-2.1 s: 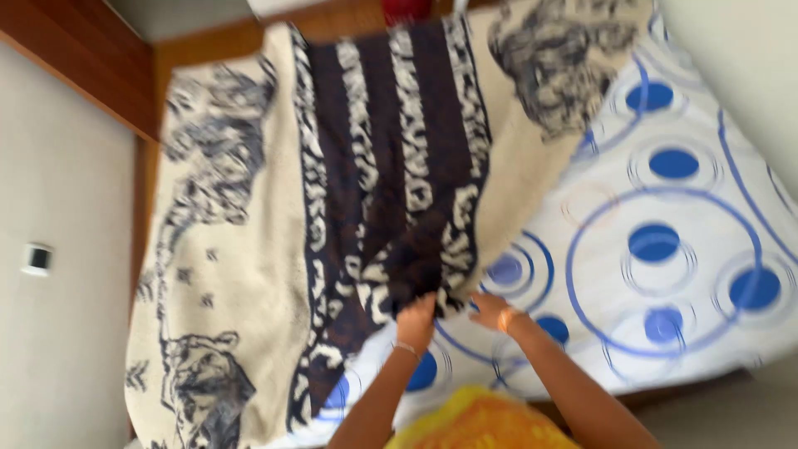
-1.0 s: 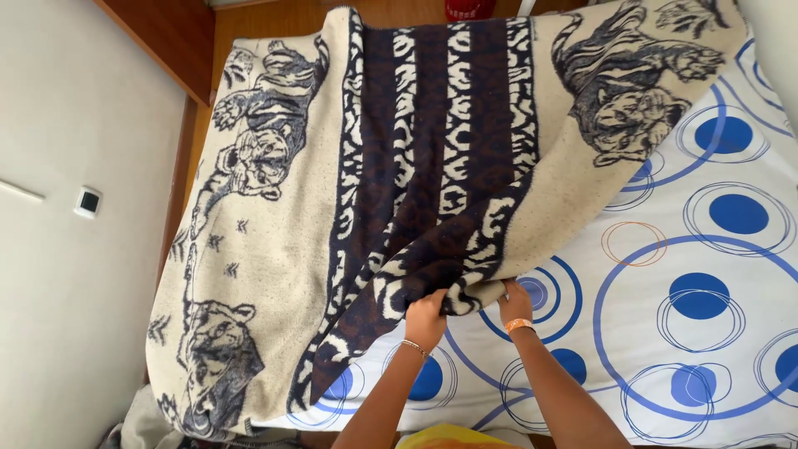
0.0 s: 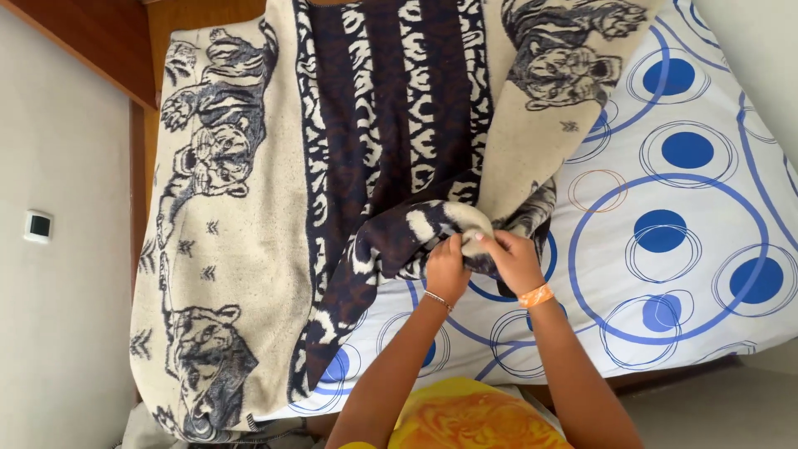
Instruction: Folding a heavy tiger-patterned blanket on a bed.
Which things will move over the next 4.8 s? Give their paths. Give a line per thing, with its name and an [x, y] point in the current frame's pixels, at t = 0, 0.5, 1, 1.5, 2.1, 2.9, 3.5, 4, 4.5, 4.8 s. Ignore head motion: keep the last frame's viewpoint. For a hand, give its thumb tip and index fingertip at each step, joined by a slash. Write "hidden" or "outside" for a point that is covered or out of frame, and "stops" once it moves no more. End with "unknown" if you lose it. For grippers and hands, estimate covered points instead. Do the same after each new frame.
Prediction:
beige and navy tiger-patterned blanket: [380, 162] [385, 166] [388, 171] [431, 186] [455, 180] [516, 162] [590, 147] [561, 124] [618, 112] [632, 101]
left hand: [460, 261]/[461, 239] [463, 277]/[442, 248] [475, 271]/[439, 267] [577, 295]/[565, 256] [610, 265]/[586, 260] [695, 268]/[654, 253] outside outside outside outside
right hand: [483, 238]/[486, 246] [520, 232]/[524, 229] [531, 232]/[539, 222] [581, 252]/[595, 244] [602, 253]/[567, 253] outside [790, 267]/outside [732, 299]/[729, 299] outside outside

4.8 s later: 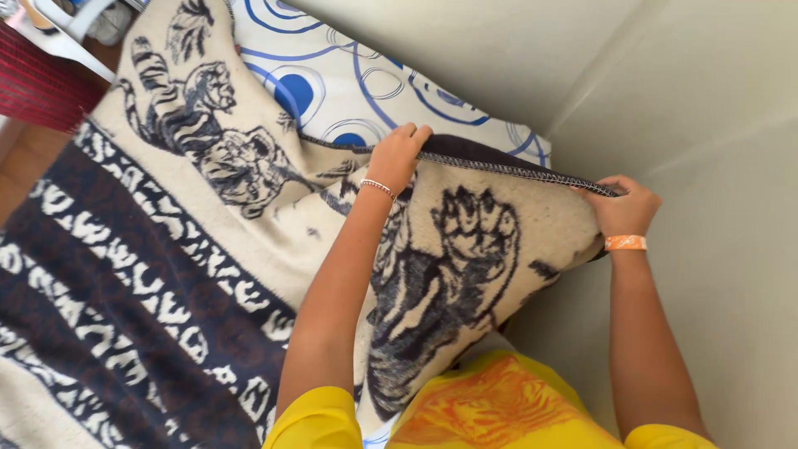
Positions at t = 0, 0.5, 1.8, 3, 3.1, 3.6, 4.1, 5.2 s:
beige and navy tiger-patterned blanket: [143, 299] [254, 241] [167, 354] stops
left hand: [414, 155]/[424, 136] [503, 135]/[496, 110] [387, 227]/[358, 202] outside outside outside outside outside
right hand: [579, 184]/[601, 185] [595, 162]/[615, 163] [425, 190]/[413, 152] outside outside outside outside outside

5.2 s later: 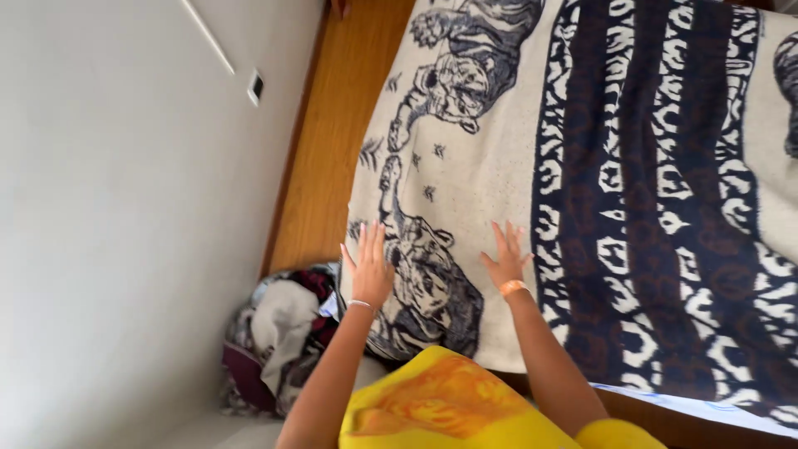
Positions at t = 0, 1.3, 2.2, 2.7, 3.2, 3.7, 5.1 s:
left hand: [387, 266]/[379, 225] [259, 164]/[258, 123] [240, 59]/[246, 10] outside outside outside outside
right hand: [480, 259]/[493, 224] [401, 192]/[418, 162] [322, 72]/[342, 44] outside outside outside outside

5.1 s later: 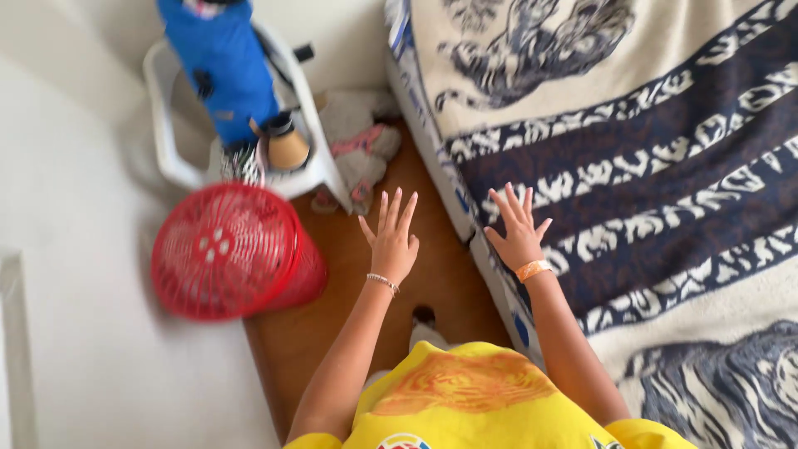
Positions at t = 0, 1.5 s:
left hand: [410, 238]/[414, 194] [422, 11]/outside
right hand: [487, 233]/[492, 194] [475, 8]/outside

